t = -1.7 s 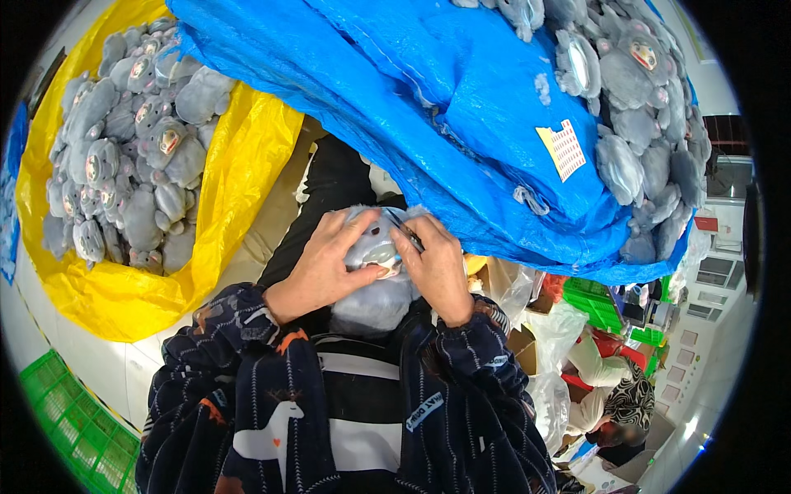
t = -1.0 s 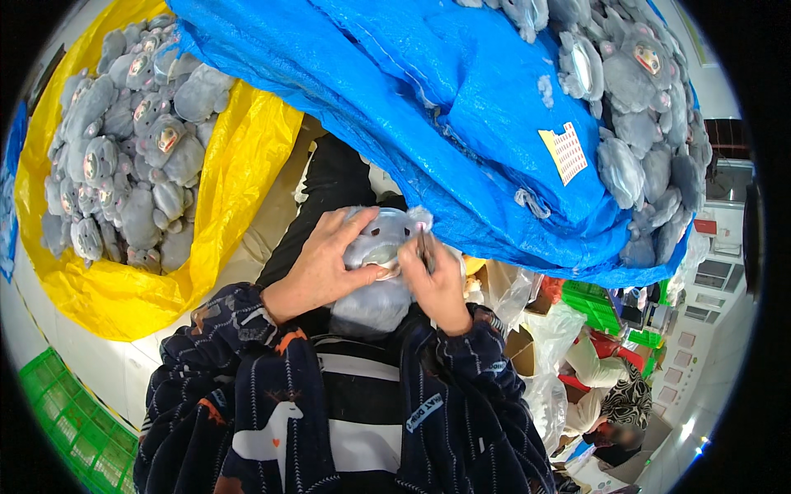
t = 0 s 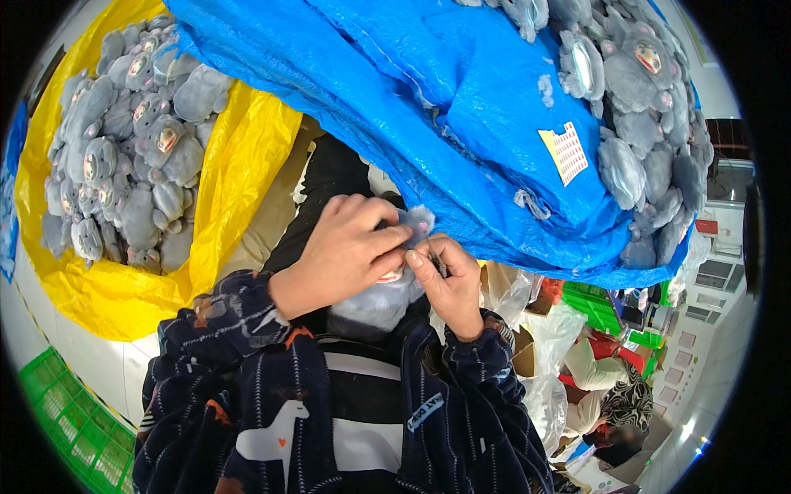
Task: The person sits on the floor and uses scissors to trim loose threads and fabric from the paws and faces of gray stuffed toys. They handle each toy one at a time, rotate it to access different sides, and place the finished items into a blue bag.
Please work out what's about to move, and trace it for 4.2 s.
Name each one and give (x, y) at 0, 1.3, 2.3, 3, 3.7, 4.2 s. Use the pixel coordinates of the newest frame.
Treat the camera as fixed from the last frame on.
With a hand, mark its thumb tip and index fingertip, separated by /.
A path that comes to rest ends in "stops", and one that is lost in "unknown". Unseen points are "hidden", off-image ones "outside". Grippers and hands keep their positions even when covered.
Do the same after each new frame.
small metal thread scissors: (436, 261) (444, 224) (432, 273) (453, 276) (453, 274) (445, 284)
gray plush bear toy: (377, 274) (374, 271) (365, 270) (366, 265) (358, 266) (368, 255)
left hand: (393, 259)/(404, 231) (355, 239)/(345, 234) (355, 278)/(355, 232) (323, 306)/(319, 271) (303, 281)/(305, 285) (394, 309)/(407, 289)
right hand: (409, 259)/(417, 257) (422, 233)/(422, 226) (408, 265)/(413, 267) (437, 272)/(444, 253) (436, 273)/(429, 270) (427, 279)/(435, 272)

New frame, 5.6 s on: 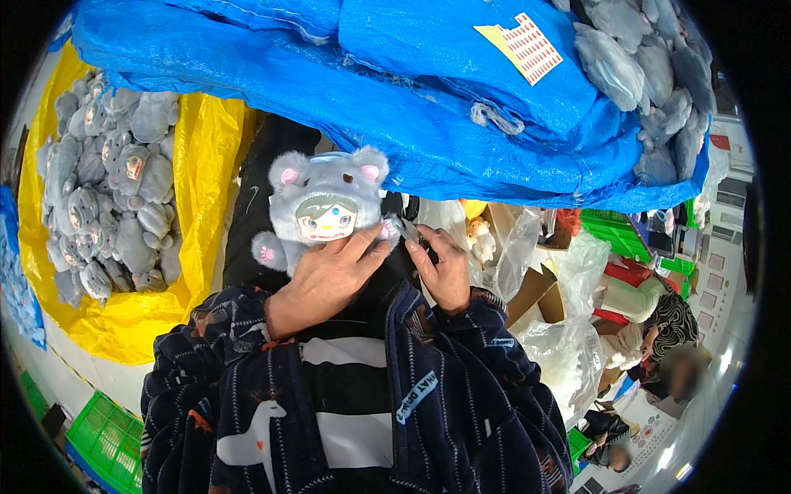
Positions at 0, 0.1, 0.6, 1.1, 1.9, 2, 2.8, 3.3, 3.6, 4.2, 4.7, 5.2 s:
small metal thread scissors: (414, 235) (413, 232) (404, 223) (403, 224) (452, 259) (491, 248) (458, 222) (466, 245) (402, 248) (403, 251) (405, 254) (398, 246)
gray plush bear toy: (325, 225) (326, 225) (327, 223) (330, 224) (335, 225) (333, 224) (333, 225) (332, 229) (324, 233) (333, 225) (289, 245) (297, 233)
left hand: (364, 267)/(387, 244) (364, 267)/(387, 244) (364, 270)/(384, 249) (364, 271)/(384, 252) (362, 273)/(380, 259) (362, 275)/(380, 259) (365, 274)/(384, 254) (297, 318)/(300, 294) (322, 281)/(332, 271) (321, 273)/(323, 293) (331, 308)/(336, 319) (302, 267)/(322, 270)
right hand: (409, 246)/(418, 228) (408, 244)/(417, 224) (403, 237)/(410, 213) (398, 233)/(402, 216) (441, 244)/(439, 262) (469, 255)/(460, 264) (438, 225)/(434, 244) (443, 237)/(445, 237) (383, 254)/(385, 256) (414, 232)/(408, 237) (373, 266)/(386, 272) (367, 264)/(382, 272)

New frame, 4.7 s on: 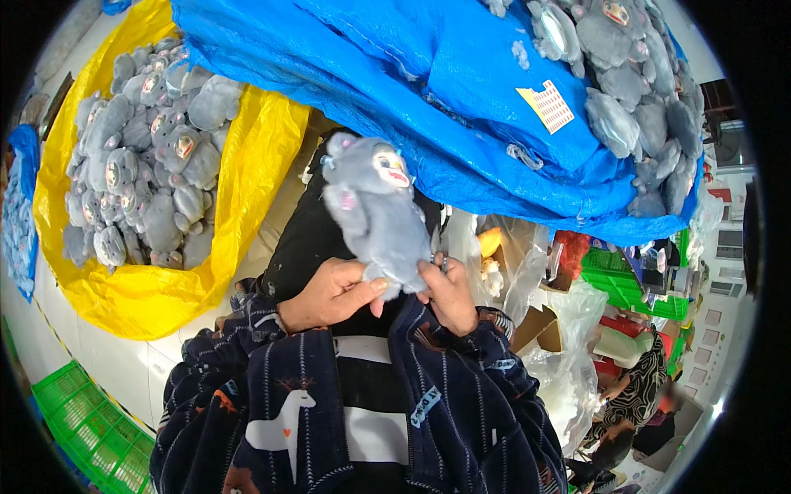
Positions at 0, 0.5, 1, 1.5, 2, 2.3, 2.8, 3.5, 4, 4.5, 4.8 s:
small metal thread scissors: (442, 257) (439, 248) (441, 251) (443, 255) (420, 250) (407, 247) (447, 258) (529, 281) (444, 241) (425, 252) (407, 253)
gray plush bear toy: (378, 214) (388, 205) (397, 203) (393, 208) (342, 204) (345, 218) (46, 166) (66, 186) (81, 200) stops
gray plush bear toy: (612, 122) (612, 122) (612, 122) (612, 122) (612, 122) (612, 122) (611, 118) (431, 226) (378, 233) (376, 248) (382, 249)
left hand: (384, 286)/(382, 301) (355, 256)/(369, 263) (374, 247)/(397, 255) (344, 270)/(350, 260) (335, 246)/(346, 229) (320, 235)/(335, 227) (135, 209)/(147, 175) (391, 294)/(397, 225) (355, 285)/(366, 262) (344, 271)/(354, 262) (361, 274)/(371, 267)
right hand: (415, 264)/(425, 271) (412, 260)/(421, 270) (421, 254)/(427, 245) (414, 253)/(425, 259) (383, 284)/(381, 273) (389, 248)/(392, 228) (598, 128)/(611, 117) (507, 269)/(512, 241) (417, 253)/(417, 241) (407, 253)/(410, 228) (404, 253)/(397, 231)

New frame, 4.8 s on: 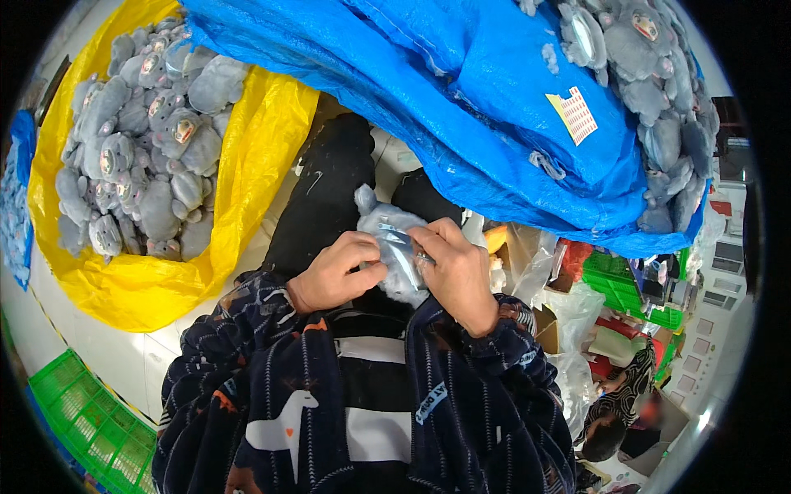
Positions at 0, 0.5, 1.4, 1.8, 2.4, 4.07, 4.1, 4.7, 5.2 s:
small metal thread scissors: (423, 257) (460, 224) (437, 224) (451, 240) (472, 277) (439, 217) (440, 218) (468, 247) (496, 233)
gray plush bear toy: (393, 248) (407, 253) (407, 260) (405, 269) (415, 243) (369, 234) (369, 236) (373, 233) (383, 213)
left hand: (373, 277)/(384, 270) (399, 286)/(412, 283) (407, 255)/(431, 229) (410, 260)/(424, 242) (400, 210)/(401, 199) (304, 208)/(321, 212) (301, 218)/(319, 217) (306, 248)/(314, 259) (364, 258)/(372, 249)
right hand: (419, 256)/(413, 235) (441, 245)/(437, 248) (433, 244)/(441, 237) (439, 254)/(445, 249) (453, 274)/(462, 266) (418, 221)/(415, 220) (421, 226)/(417, 225) (450, 238)/(438, 232) (472, 233)/(465, 224)

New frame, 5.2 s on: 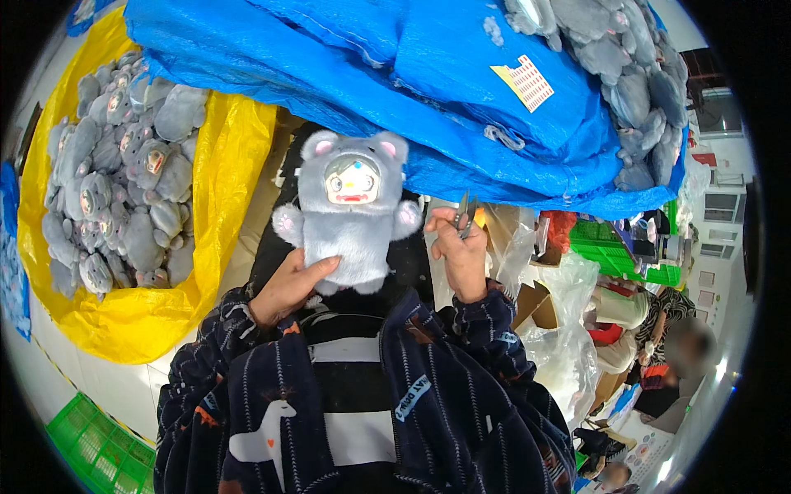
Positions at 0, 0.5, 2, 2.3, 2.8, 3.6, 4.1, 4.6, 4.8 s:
small metal thread scissors: (465, 216) (435, 225) (425, 221) (425, 219) (425, 214) (448, 211) (464, 228) (477, 219) (460, 238)
gray plush bear toy: (349, 212) (345, 205) (341, 215) (343, 213) (343, 214) (358, 209) (364, 204) (360, 200) (364, 207)
left hand: (336, 259)/(344, 249) (411, 268)/(415, 234) (392, 267)/(400, 229) (392, 264)/(401, 230) (391, 265)/(401, 233) (395, 267)/(402, 241) (395, 266)/(404, 241) (392, 262)/(401, 239) (290, 244)/(296, 239)
right hand: (441, 219)/(432, 212) (428, 230)/(436, 216) (419, 226)/(425, 208) (414, 219)/(418, 207) (405, 206)/(410, 210) (430, 208)/(424, 218) (446, 223)/(447, 227) (459, 213)/(453, 229) (439, 236)/(436, 242)

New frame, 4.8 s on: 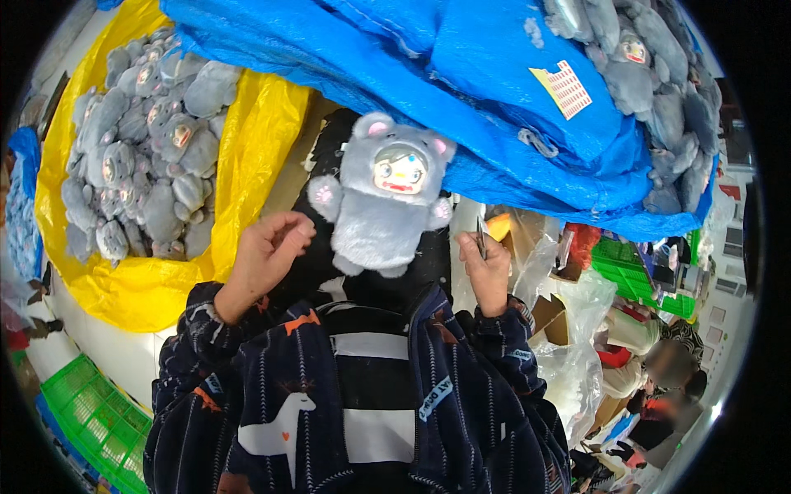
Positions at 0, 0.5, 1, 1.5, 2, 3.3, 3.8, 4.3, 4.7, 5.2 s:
small metal thread scissors: (481, 240) (444, 241) (411, 240) (429, 245) (543, 147) (496, 203) (401, 240) (378, 261) (394, 269) (423, 211)
gray plush bear toy: (386, 198) (391, 192) (364, 191) (384, 190) (64, 196) (90, 285) stops
gray plush bear toy: hidden hidden outside outside outside (434, 221) (386, 211) (386, 215) (386, 220) (388, 266)
left hand: (306, 229)/(313, 224) (363, 227)/(374, 232) (344, 218)/(356, 196) (320, 210)/(330, 206) (86, 216)/(92, 184) (363, 276)/(374, 197) (366, 238)/(359, 211) (364, 250)/(365, 220) (377, 271)/(375, 243) (368, 311)/(378, 304)
right hand: (460, 236)/(456, 241) (416, 256)/(416, 236) (402, 249)/(406, 229) (402, 249)/(405, 239) (499, 132)/(497, 125) (467, 213)/(457, 184) (399, 244)/(382, 214) (388, 258)/(380, 236) (409, 255)/(410, 238) (409, 224)/(414, 221)

